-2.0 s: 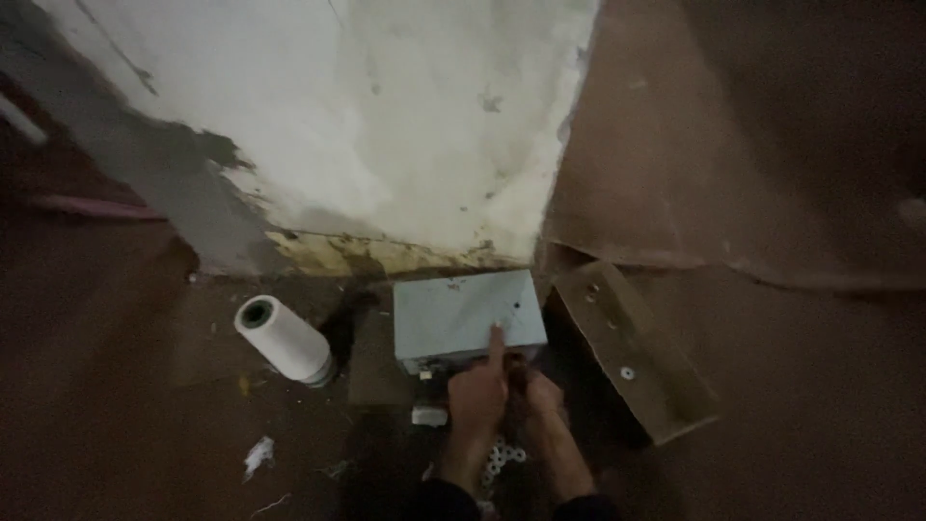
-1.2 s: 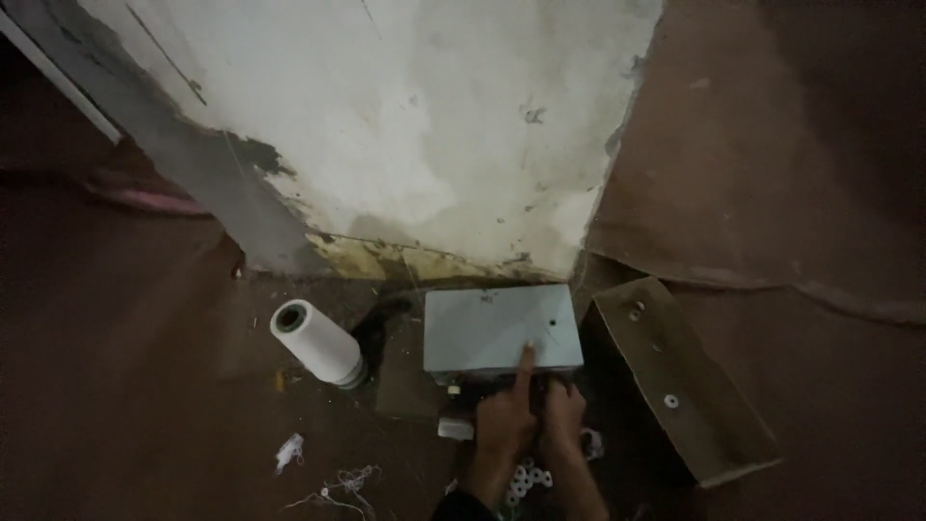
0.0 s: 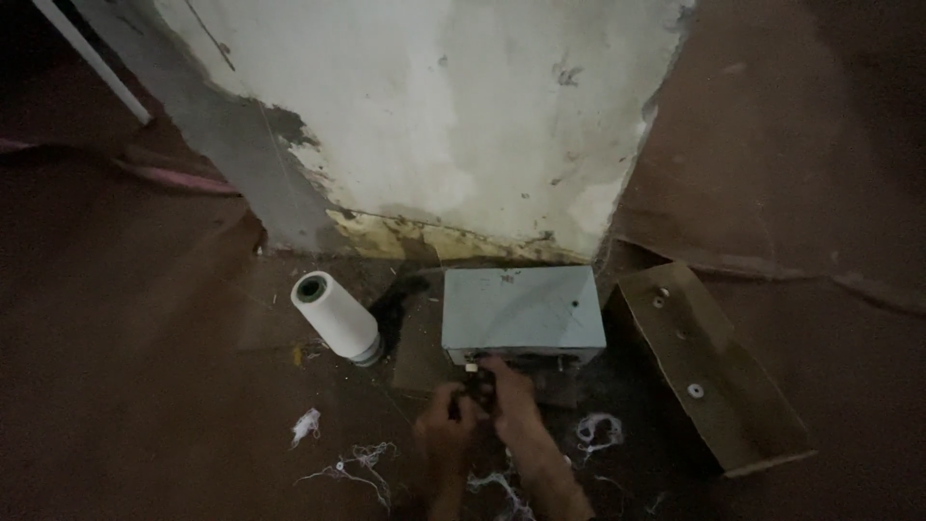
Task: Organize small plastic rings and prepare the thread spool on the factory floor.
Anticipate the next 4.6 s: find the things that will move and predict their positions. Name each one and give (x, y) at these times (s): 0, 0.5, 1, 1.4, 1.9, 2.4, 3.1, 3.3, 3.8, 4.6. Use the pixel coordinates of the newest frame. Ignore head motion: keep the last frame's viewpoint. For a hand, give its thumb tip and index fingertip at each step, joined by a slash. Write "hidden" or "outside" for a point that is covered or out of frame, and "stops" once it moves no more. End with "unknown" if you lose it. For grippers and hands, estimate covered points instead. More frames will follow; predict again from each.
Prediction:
small plastic bobbin ring: hidden (543, 354) (480, 367) (565, 360) (571, 365) (567, 366) (558, 359) (555, 364) hidden hidden
left hand: (462, 397)/(463, 389) (481, 389)/(483, 379) (492, 399)/(486, 390) (475, 411)/(465, 383) (467, 413)/(469, 380) (476, 413)/(468, 378) (496, 446)/(482, 420) (528, 435)/(518, 397) (526, 427)/(523, 399) (503, 412)/(502, 401)
right hand: (484, 360)/(481, 369) (543, 352)/(542, 355) (484, 367)/(486, 360) (567, 365)/(558, 362) (574, 366)/(571, 362) (565, 370)/(558, 366) (555, 368)/(546, 363) (549, 365)/(542, 367) (556, 397)/(556, 408) (515, 380)/(509, 367)

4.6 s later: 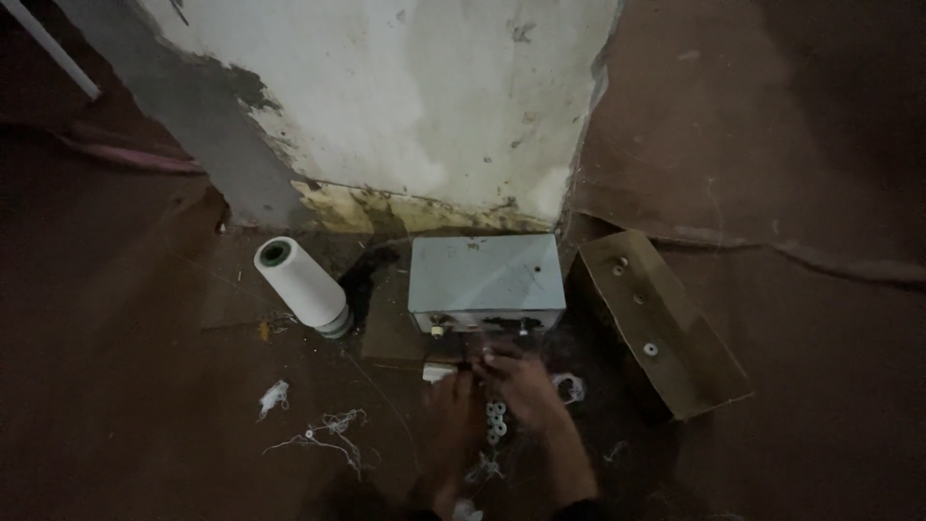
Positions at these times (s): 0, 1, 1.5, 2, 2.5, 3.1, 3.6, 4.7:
left hand: (476, 393)/(475, 383) (453, 363)/(421, 318) (453, 392)/(452, 364) (441, 388)/(448, 359) (451, 385)/(452, 351) stops
right hand: (487, 360)/(482, 348) (506, 335)/(506, 329) stops

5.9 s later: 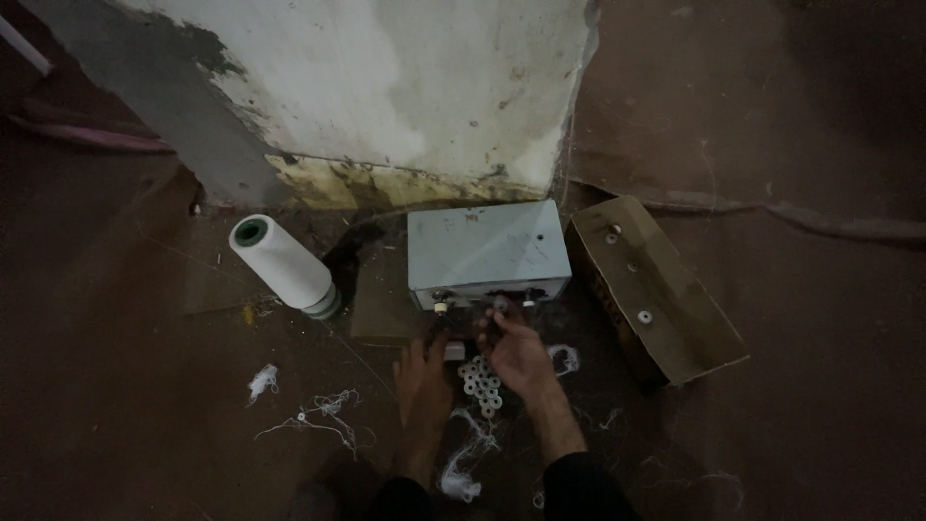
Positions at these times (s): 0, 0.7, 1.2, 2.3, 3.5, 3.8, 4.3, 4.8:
left hand: (441, 374)/(445, 330) (441, 368)/(443, 329) (437, 367)/(442, 329) (467, 363)/(463, 330) (516, 317)/(515, 308) (517, 315)/(514, 308) (523, 314)/(516, 310) (532, 316)/(523, 308)
right hand: (496, 317)/(498, 301) (496, 319)/(499, 305) (496, 318)/(498, 304) (506, 330)/(497, 321) (561, 292)/(534, 308) (552, 286)/(522, 305) (560, 289)/(532, 304) (558, 290)/(532, 308)

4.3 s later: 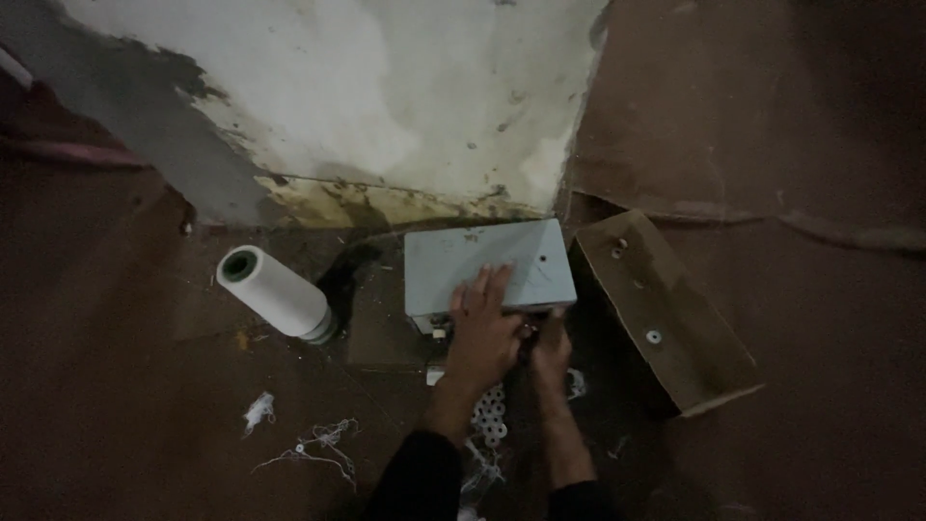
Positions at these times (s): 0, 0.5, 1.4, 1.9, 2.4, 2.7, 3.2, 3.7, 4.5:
small plastic bobbin ring: hidden hidden hidden hidden (546, 328) hidden hidden hidden (533, 365)
left hand: (522, 335)/(514, 331) (531, 338)/(522, 329) (527, 332)/(516, 327) (508, 355)/(496, 350) (429, 407)/(438, 366) (434, 391)/(440, 361) (456, 390)/(454, 373) (477, 406)/(478, 394) (476, 392)/(480, 376)
right hand: (560, 308)/(531, 322) (558, 310)/(532, 327) (537, 331)/(535, 337) (525, 350)/(520, 345) (545, 329)/(537, 331) (523, 341)/(517, 343) (515, 340)/(505, 342) (516, 337)/(511, 339) (524, 352)/(520, 346)

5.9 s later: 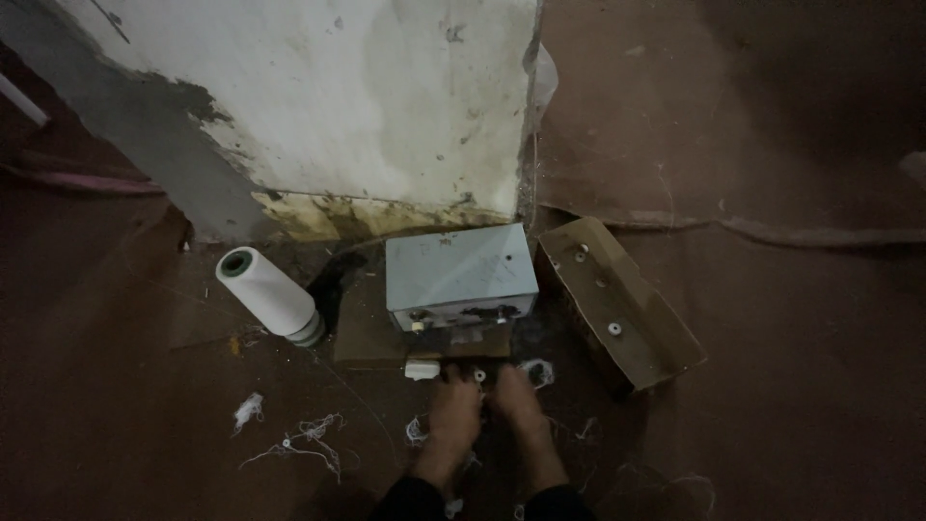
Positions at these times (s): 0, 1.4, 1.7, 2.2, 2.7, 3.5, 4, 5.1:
left hand: (468, 403)/(469, 391) (452, 390)/(450, 367) (434, 392)/(437, 365) (433, 391)/(437, 367) (436, 390)/(435, 356) (432, 393)/(435, 358) (432, 390)/(436, 356) (433, 398)/(437, 357)
right hand: (494, 392)/(486, 386) (485, 332)/(476, 330) (479, 336)/(478, 324) stops

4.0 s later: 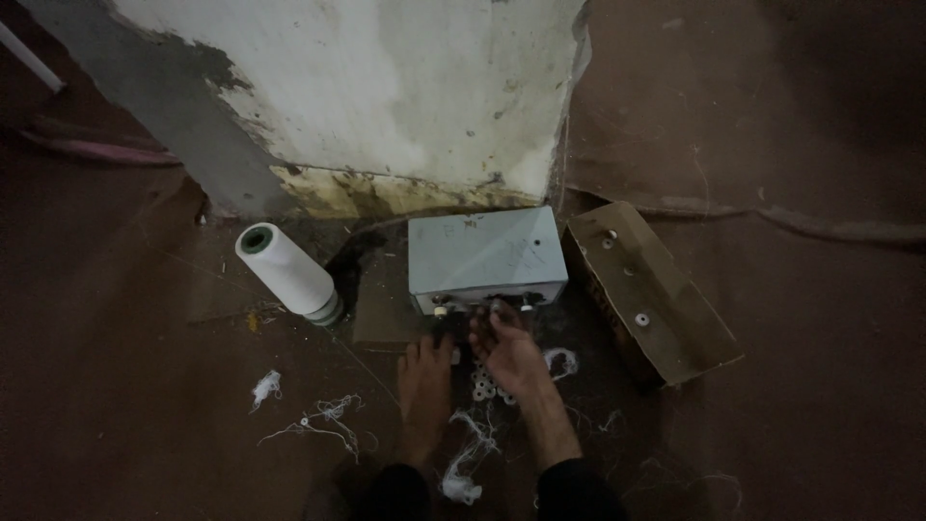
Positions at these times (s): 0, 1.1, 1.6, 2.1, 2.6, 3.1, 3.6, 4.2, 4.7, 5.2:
small plastic bobbin ring: (525, 307) (525, 307) (525, 307) (525, 307) (525, 307) (525, 307) (529, 311) hidden hidden (538, 342)
small plastic bobbin ring: (496, 307) (495, 308) (494, 309) (494, 309) (496, 310) (501, 340) (511, 317) hidden hidden hidden
left hand: (443, 370)/(448, 337) (443, 379)/(449, 337) (444, 389)/(448, 340) (445, 377)/(448, 337) (452, 368)/(454, 344) (498, 354)/(497, 339) (511, 326)/(507, 317) (516, 320)/(515, 309) stops
right hand: (492, 320)/(494, 307) (490, 321)/(492, 307) (491, 321)/(491, 307) (490, 323)/(492, 308) (494, 325)/(492, 309) (512, 346)/(508, 337) (533, 309)/(528, 320) (558, 293)/(533, 308) (550, 294)/(527, 309) (540, 322)/(539, 320)

